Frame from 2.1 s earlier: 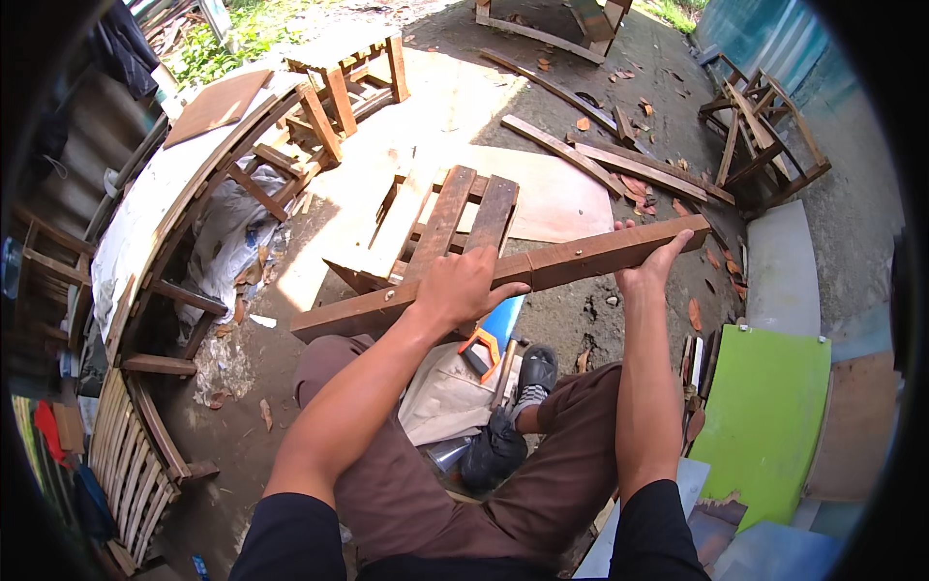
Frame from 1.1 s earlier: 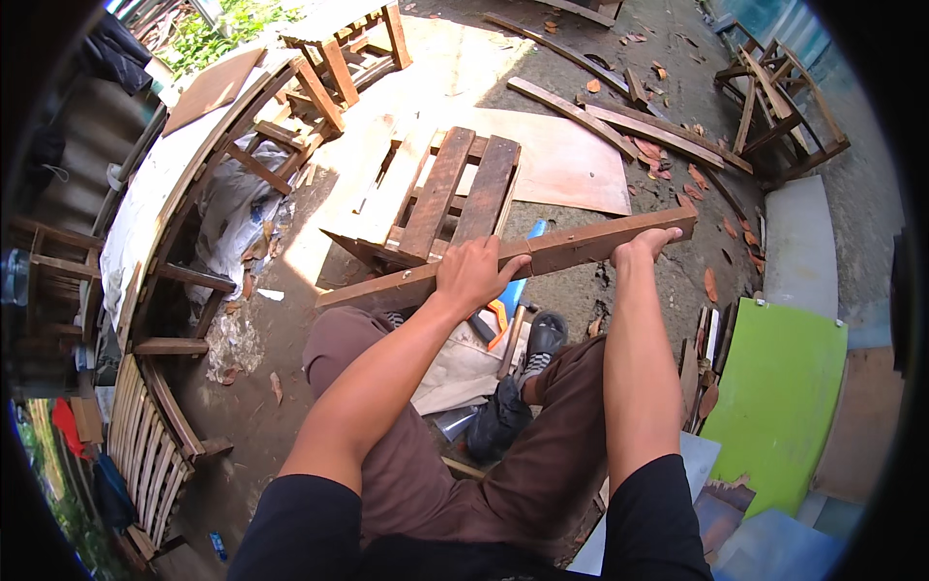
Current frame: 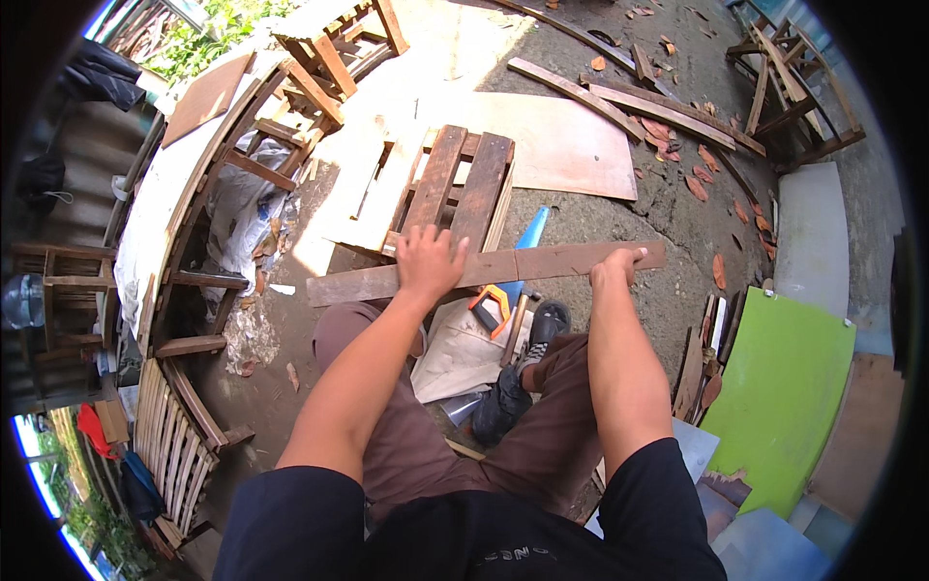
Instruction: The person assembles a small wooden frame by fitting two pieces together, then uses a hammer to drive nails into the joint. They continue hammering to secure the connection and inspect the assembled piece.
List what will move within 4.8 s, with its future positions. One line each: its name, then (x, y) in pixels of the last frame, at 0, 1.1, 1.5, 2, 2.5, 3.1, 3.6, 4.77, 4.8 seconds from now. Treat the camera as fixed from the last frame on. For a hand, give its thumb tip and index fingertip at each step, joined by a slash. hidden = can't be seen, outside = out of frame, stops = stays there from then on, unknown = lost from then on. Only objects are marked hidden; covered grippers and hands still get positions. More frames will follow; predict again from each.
longer brown wooden plank piece: (409, 279) (415, 252) (428, 268) (422, 263) (425, 258) (409, 251) (409, 285) (414, 198) (414, 198)
shorter brown wooden plank piece: (591, 259) (588, 264) (611, 290) (612, 326) (609, 335) (671, 329) (630, 336) (682, 276) (686, 267)
left hand: (463, 238)/(445, 239) (400, 282)/(392, 238) (408, 242)/(380, 259) (433, 298)/(388, 261) (427, 287)/(392, 248) (401, 275)/(341, 246) (394, 293)/(353, 276) (414, 207)/(378, 211) (414, 203)/(382, 206)
right hand: (645, 244)/(616, 259) (633, 292)/(639, 249) (662, 305)/(667, 274) (646, 351)/(681, 341) (642, 366)/(677, 358) (714, 319)/(746, 311) (682, 320)/(703, 323) (728, 311)/(723, 324) (727, 303)/(720, 322)

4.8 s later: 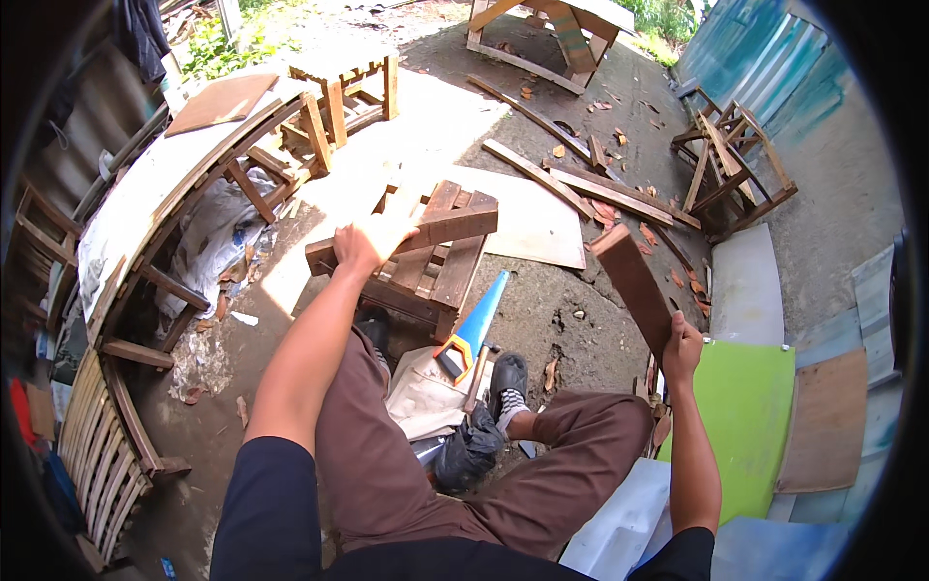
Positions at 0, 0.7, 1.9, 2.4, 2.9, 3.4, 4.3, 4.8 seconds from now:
shorter brown wooden plank piece: (639, 292) (543, 298) (355, 314) (354, 308) (370, 324) (385, 328) (369, 303) (383, 293)
machete with wooden handle: hidden hidden hidden hidden hidden hidden (489, 436) (519, 428)
black plastic bag: (469, 450) (469, 450) (469, 450) (469, 450) (469, 450) (469, 450) (476, 451) (487, 460)
left hand: (415, 230)/(380, 232) (478, 264)/(459, 229) (366, 323)/(352, 309) (367, 321)/(350, 308) (376, 330)/(367, 314) (400, 330)/(385, 318) (396, 280)/(376, 268) (411, 267)/(391, 259)
right hand: (676, 312)/(671, 336) (568, 308)/(529, 324) (453, 413)/(462, 419) (406, 426)/(408, 425) (488, 423)/(487, 418) (474, 425)/(471, 422) (513, 449)/(519, 436) (548, 451)/(555, 445)

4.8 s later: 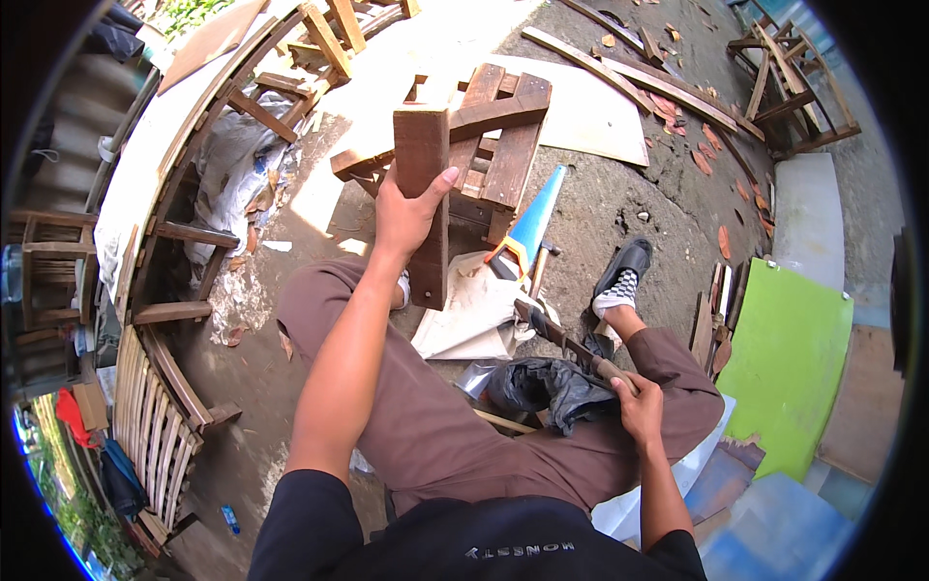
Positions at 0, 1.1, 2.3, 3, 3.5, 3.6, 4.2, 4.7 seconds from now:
shorter brown wooden plank piece: (424, 205) (434, 208) (498, 324) (441, 282) (393, 208) (400, 196) (477, 205) (431, 199)
machete with wooden handle: (584, 353) (581, 347) (632, 372) (685, 287) (628, 181) (614, 167) (586, 160) (605, 193)
left hand: (455, 170)/(430, 163) (467, 173)/(443, 167) (529, 342)/(521, 315) (474, 259)/(458, 250) (394, 145)/(398, 155) (384, 133)/(392, 137) (519, 189)/(495, 158) (485, 208)/(478, 166)
right hand: (614, 381)/(620, 375) (605, 368)/(611, 357) (666, 371)/(657, 404) (698, 309)/(680, 333) (631, 191)/(620, 213) (620, 181)/(606, 205) (595, 177)/(582, 206) (609, 208)/(595, 237)

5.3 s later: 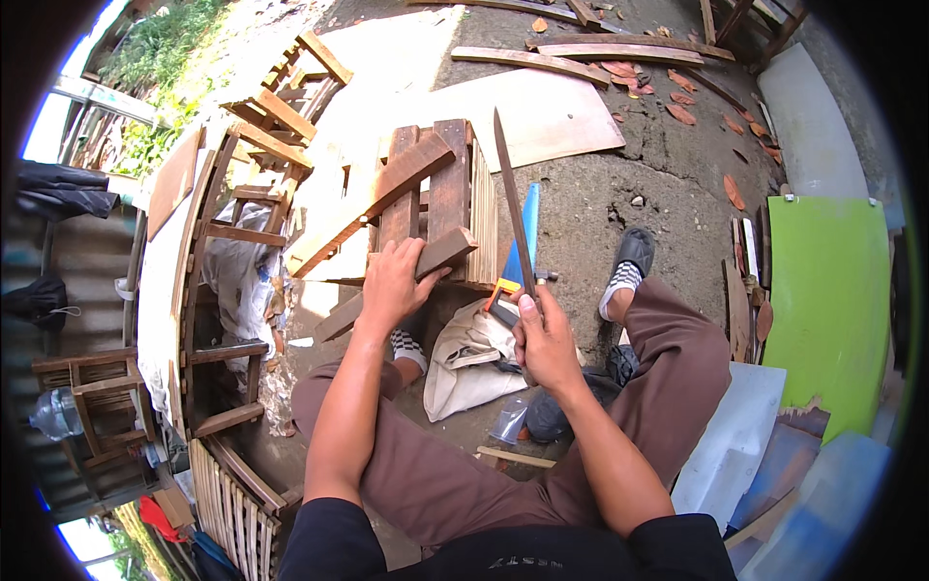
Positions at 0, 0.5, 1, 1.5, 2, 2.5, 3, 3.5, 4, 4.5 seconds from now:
machete with wooden handle: (521, 244) (476, 253) (480, 223) (477, 242) (477, 214) (475, 235) (475, 238) (474, 213) (472, 223) (474, 239)
right hand: (525, 294)/(512, 307) (490, 284)/(493, 307) (501, 275)/(498, 300) (490, 274)/(494, 304) (499, 267)/(497, 294) (492, 267)/(495, 295) (492, 267)/(495, 293) (491, 265)/(493, 291) (493, 264)/(495, 287) (494, 271)/(498, 299)

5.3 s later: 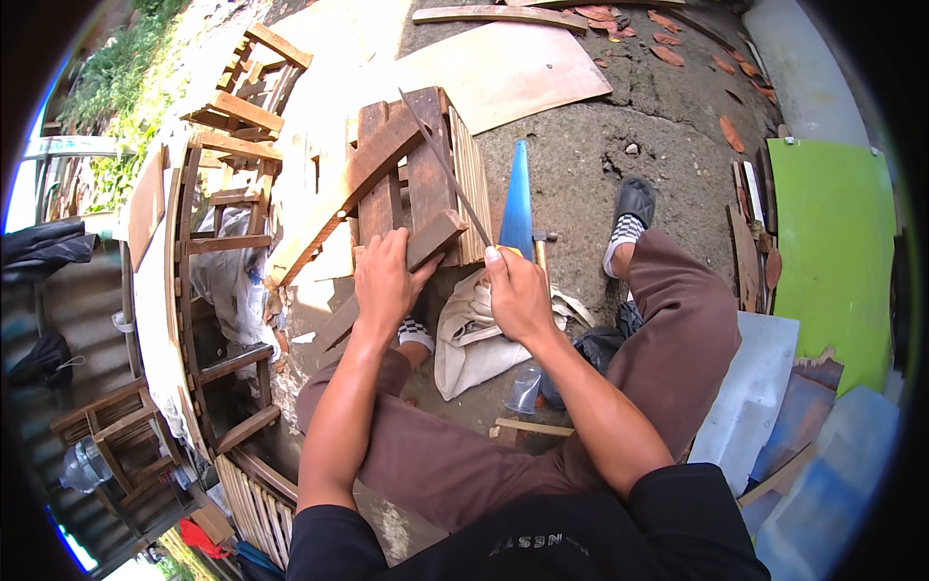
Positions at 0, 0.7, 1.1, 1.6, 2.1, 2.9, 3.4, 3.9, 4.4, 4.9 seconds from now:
shorter brown wooden plank piece: (389, 276) (388, 278) (388, 278) (389, 278) (386, 275) (386, 282) (386, 280) (389, 279) (398, 280) (361, 261)
machete with wooden handle: (467, 208) (467, 183) (463, 223) (471, 186) (471, 208) (468, 221) (465, 206) (481, 195) (463, 219) (491, 169)
left hand: (435, 258)/(407, 237) (435, 257)/(407, 241) (435, 260)/(408, 237) (437, 259)/(409, 236) (438, 257)/(410, 235) (437, 261)/(411, 238) (440, 260)/(409, 239) (432, 265)/(406, 252) (430, 274)/(416, 244) (400, 238)/(354, 216)
right hand: (491, 252)/(498, 278) (492, 250)/(493, 270) (491, 254)/(494, 275) (497, 252)/(497, 271) (495, 248)/(502, 273) (492, 249)/(498, 272) (490, 261)/(492, 278) (501, 241)/(505, 271) (483, 257)/(475, 235) (485, 233)/(468, 213)

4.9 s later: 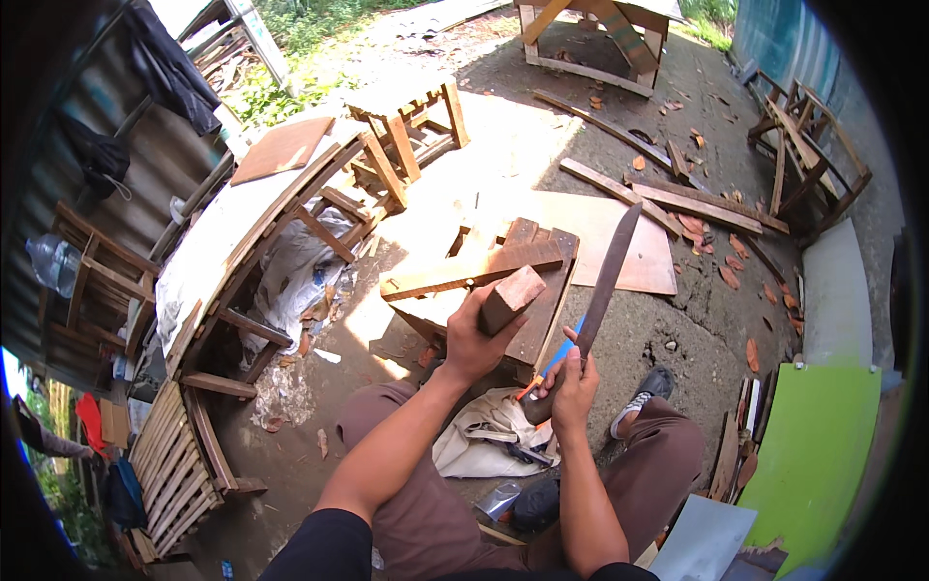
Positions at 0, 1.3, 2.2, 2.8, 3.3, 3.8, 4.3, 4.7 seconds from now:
shorter brown wooden plank piece: (488, 318) (470, 380) (530, 369) (489, 357) (465, 345) (463, 350) stops
machete with wooden handle: (597, 308) (610, 311) (654, 307) (653, 355) (615, 363) (555, 359) (545, 359) (550, 354)
left hand: (523, 319)/(504, 286) (518, 371)/(476, 338) (568, 392)/(576, 328) (533, 366)/(536, 318) (531, 347)/(524, 327) (520, 317)/(509, 325) stops
right hand: (575, 346)/(564, 330) (525, 387)/(531, 364) (620, 333)/(598, 335) (637, 361)/(619, 362) (614, 387)/(598, 376) (555, 399)/(558, 373) (545, 400)/(548, 377) (552, 398)/(554, 372)

